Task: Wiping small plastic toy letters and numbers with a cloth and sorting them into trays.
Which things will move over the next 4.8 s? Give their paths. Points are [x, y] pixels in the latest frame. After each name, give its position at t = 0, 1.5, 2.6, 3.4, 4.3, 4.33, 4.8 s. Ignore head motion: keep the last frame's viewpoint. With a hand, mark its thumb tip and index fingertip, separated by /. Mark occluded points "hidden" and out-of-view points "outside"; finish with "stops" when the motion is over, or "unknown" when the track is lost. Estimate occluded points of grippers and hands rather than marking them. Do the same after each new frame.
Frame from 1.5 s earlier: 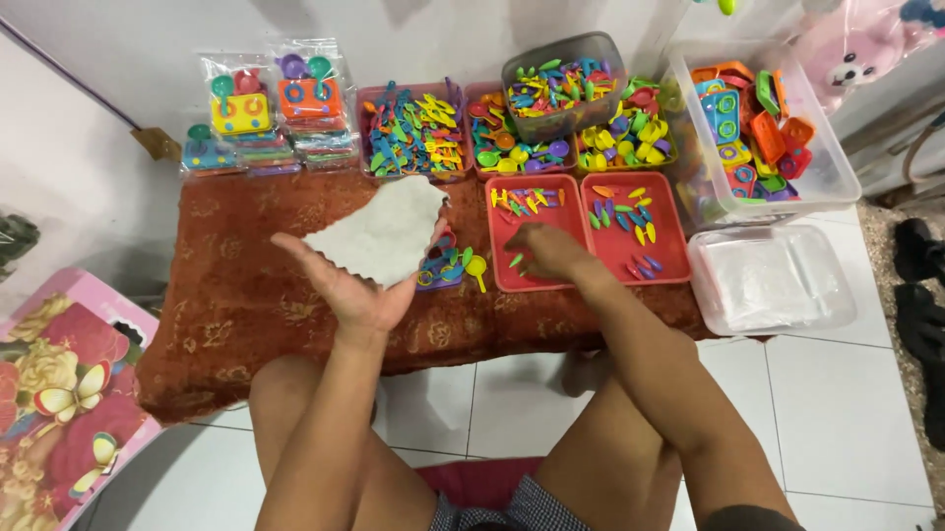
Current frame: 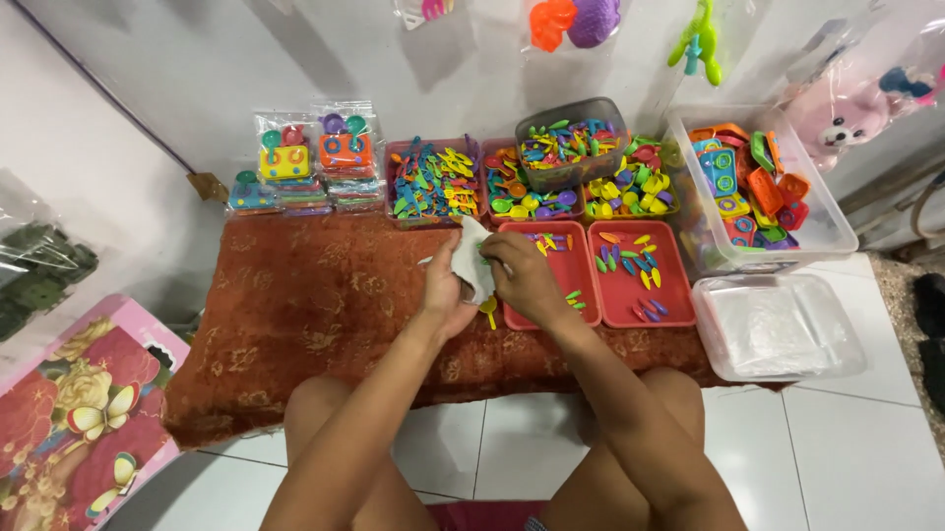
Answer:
left hand: [453, 232]/[482, 234] [438, 254]/[470, 250] [434, 254]/[471, 253] [431, 253]/[474, 244] [433, 251]/[472, 245] [433, 251]/[472, 245] [434, 254]/[479, 247]
right hand: [492, 257]/[480, 253] [480, 274]/[471, 278] [479, 277]/[465, 277] [488, 268]/[478, 271] [475, 284]/[461, 286] [477, 282]/[464, 283] [484, 273]/[474, 277]

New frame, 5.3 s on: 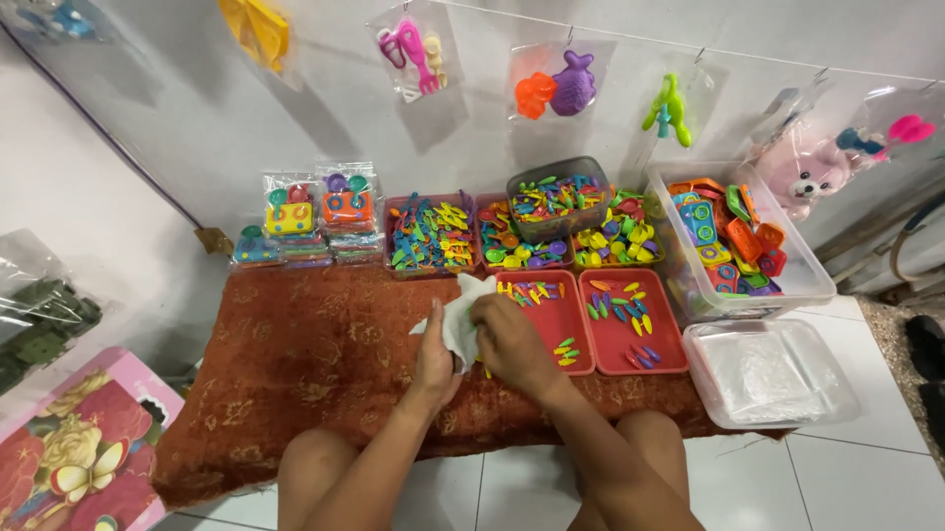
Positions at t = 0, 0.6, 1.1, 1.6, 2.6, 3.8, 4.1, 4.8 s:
white wiping cloth: [462, 317] [462, 312] [459, 319] [454, 323] [418, 318] [387, 343] [387, 344] [372, 348]
small green toy piece: hidden hidden hidden [476, 311] [479, 336] [491, 329] stops
left hand: [434, 303]/[477, 298] [431, 298]/[468, 292] [429, 296]/[471, 307] [424, 300]/[471, 300] [400, 301]/[412, 303] [392, 366]/[345, 333] [406, 368]/[363, 332] [434, 366]/[397, 321]
right hand: [482, 322]/[472, 323] [487, 309]/[474, 305] [468, 333]/[454, 326] [480, 316]/[469, 307] [485, 348]/[483, 335] [748, 356]/[749, 355] [752, 353]/[765, 349] [765, 335]/[768, 333]

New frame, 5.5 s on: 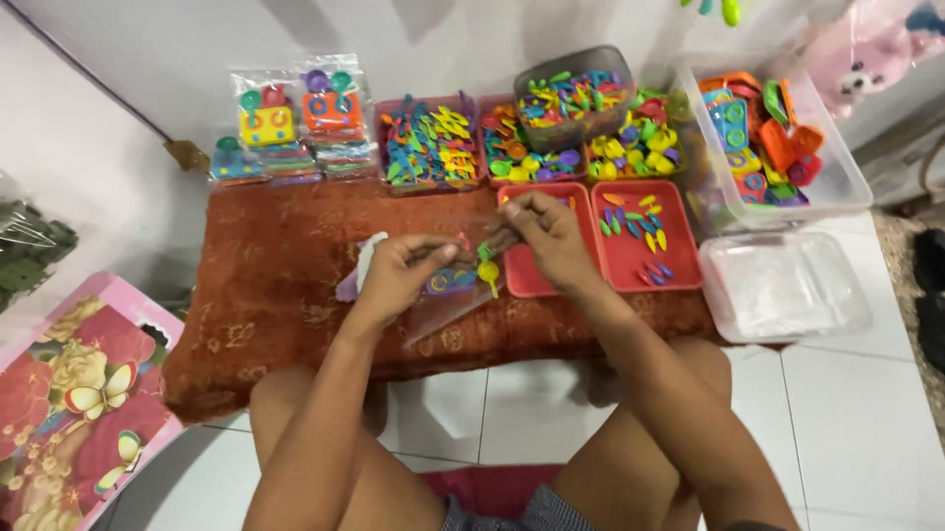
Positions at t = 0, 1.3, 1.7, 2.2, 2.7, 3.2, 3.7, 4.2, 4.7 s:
clear plastic bag: [458, 289] [433, 255] [454, 230] [459, 236] [467, 243] [473, 244] [466, 259] [471, 250] [465, 269]
purple toy stove with yellow burners: [450, 279] [452, 236] [469, 206] [480, 204] [471, 204] [519, 169] [541, 182] [485, 242] [487, 250]
left hand: [456, 251]/[461, 240] [417, 217]/[423, 219] [435, 217]/[437, 217] [456, 223]/[458, 220] [468, 237]/[470, 229] [466, 236]/[469, 232] [461, 229]/[460, 225] [497, 251]/[459, 189] [467, 236]/[465, 220]
right hand: [511, 208]/[502, 210] [448, 241]/[442, 227] [501, 196]/[504, 190] [524, 166]/[498, 181] [491, 186]/[487, 188] [542, 167]/[543, 154] [549, 181]/[550, 173] [502, 221]/[492, 224] [498, 222]/[495, 228]

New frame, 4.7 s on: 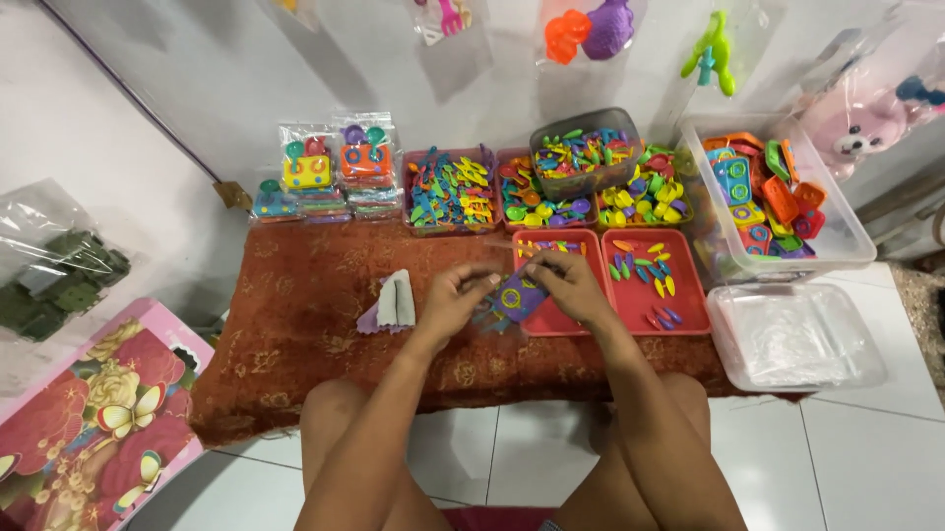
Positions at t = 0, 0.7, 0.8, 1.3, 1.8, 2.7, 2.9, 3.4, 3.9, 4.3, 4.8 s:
clear plastic bag: [495, 313] [486, 272] [491, 269] [494, 305] [496, 289] [514, 298] [511, 300] [511, 312] [511, 297] [513, 298] [509, 288]
purple toy stove with yellow burners: [517, 295] [555, 263] [521, 279] [515, 312] [519, 263] [528, 253] [521, 254] [516, 252] [516, 257] [517, 257] [515, 250]
left hand: [498, 281]/[497, 267] [484, 267]/[480, 263] [489, 268]/[486, 266] [498, 279]/[476, 234] [494, 277]/[493, 269] [508, 281]/[505, 269] [507, 279]/[506, 268] [503, 274]/[501, 265] [504, 275]/[503, 267] [507, 276]/[504, 267] [500, 265]/[498, 264]
right hand: [528, 270]/[524, 276] [547, 251]/[552, 250] [500, 286]/[512, 275] [523, 282]/[521, 294] [535, 259]/[532, 250] [530, 258]/[533, 229] [527, 260]/[531, 226] [521, 255]/[531, 220] [531, 242]/[538, 230] [538, 238]/[540, 233] [523, 266]/[535, 224]

